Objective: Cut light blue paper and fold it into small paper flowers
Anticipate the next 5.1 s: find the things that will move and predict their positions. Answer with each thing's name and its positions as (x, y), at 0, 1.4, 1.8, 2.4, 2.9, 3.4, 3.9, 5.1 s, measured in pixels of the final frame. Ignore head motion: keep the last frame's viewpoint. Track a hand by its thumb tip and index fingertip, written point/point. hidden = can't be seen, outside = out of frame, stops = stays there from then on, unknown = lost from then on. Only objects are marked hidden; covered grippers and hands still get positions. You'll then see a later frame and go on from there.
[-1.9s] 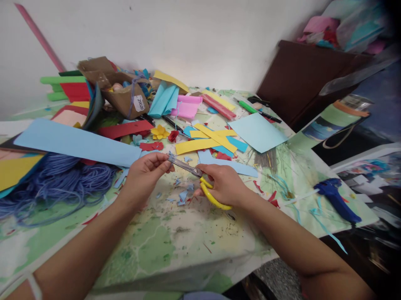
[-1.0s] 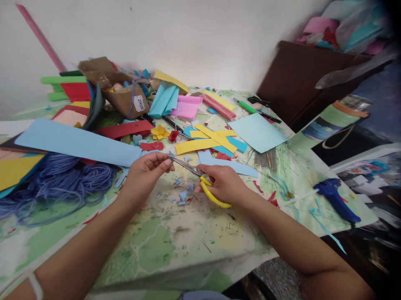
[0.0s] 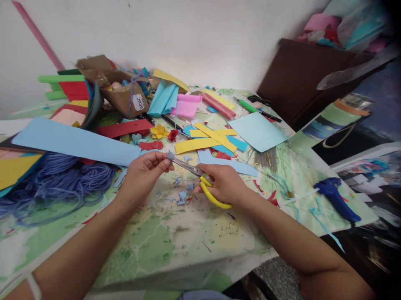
yellow-handled scissors: (202, 178) (201, 177) (202, 178) (202, 178) (201, 176) (205, 171) (203, 174) (214, 158)
small light blue paper flower: (170, 156) (171, 157) (170, 158) (171, 157) (170, 157) (160, 167) stops
left hand: (171, 159)/(171, 160) (172, 160)/(171, 161) (173, 161)/(172, 162) (173, 160)/(172, 163) (173, 160)/(172, 162) (162, 152)/(159, 150) (120, 154)/(121, 157) (139, 169)/(136, 169)
right hand: (194, 188)/(196, 173) (192, 191)/(196, 171) (192, 192)/(196, 172) (193, 190)/(195, 170) (193, 189)/(195, 169) (198, 179)/(201, 164) (199, 180)/(199, 166) (209, 161)/(212, 157)

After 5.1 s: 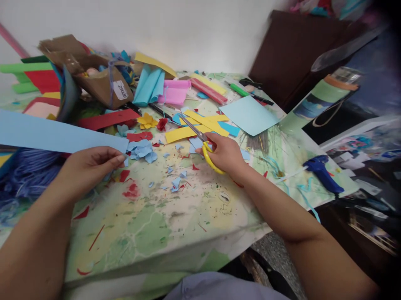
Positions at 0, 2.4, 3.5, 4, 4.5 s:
yellow-handled scissors: (205, 143) (199, 151) (191, 168) stops
right hand: (200, 147)/(204, 144) (196, 156)/(199, 151) (188, 177)/(185, 159) (182, 184)/(184, 161) (182, 186)/(183, 162)

